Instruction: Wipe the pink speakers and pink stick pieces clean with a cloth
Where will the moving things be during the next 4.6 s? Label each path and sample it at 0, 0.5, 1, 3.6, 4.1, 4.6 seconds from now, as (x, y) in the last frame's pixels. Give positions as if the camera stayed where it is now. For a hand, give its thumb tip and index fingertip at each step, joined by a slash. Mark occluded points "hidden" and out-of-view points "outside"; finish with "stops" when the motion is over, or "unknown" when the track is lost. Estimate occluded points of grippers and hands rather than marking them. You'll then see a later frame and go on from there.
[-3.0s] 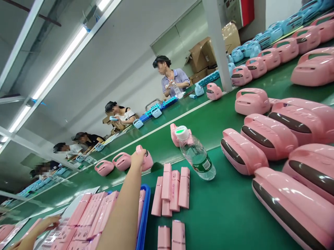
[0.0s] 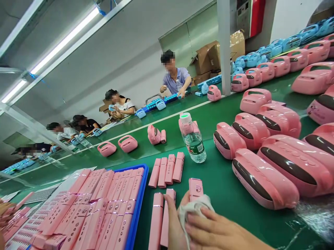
white cloth: (196, 212) (225, 184) (196, 222) hidden hidden (219, 205)
pink stick piece: (196, 194) (196, 214) (189, 199) (157, 169) (151, 174) (151, 174)
pink stick piece: hidden hidden hidden hidden (92, 224) (182, 223)
left hand: (169, 192)/(203, 191) (183, 191)/(212, 224) (182, 190)/(207, 195) (157, 182)/(155, 170) (100, 228)/(94, 225) (187, 235)/(187, 215)
right hand: outside/(187, 238) (224, 181)/(210, 166) outside/(195, 248) unknown

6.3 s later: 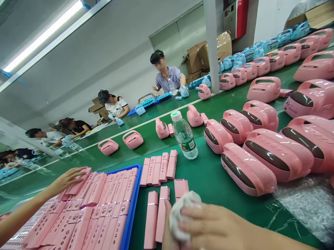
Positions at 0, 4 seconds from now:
left hand: (78, 173)/(86, 178) (175, 194)/(193, 197)
right hand: outside/(181, 240) (202, 223)/(184, 202)

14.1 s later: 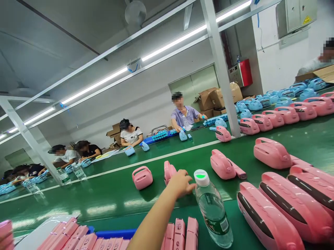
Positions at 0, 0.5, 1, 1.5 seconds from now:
pink speaker: (142, 178) (147, 178) outside hidden
left hand: (186, 173)/(184, 171) (147, 175)/(144, 173) (138, 229)/(147, 239) unknown

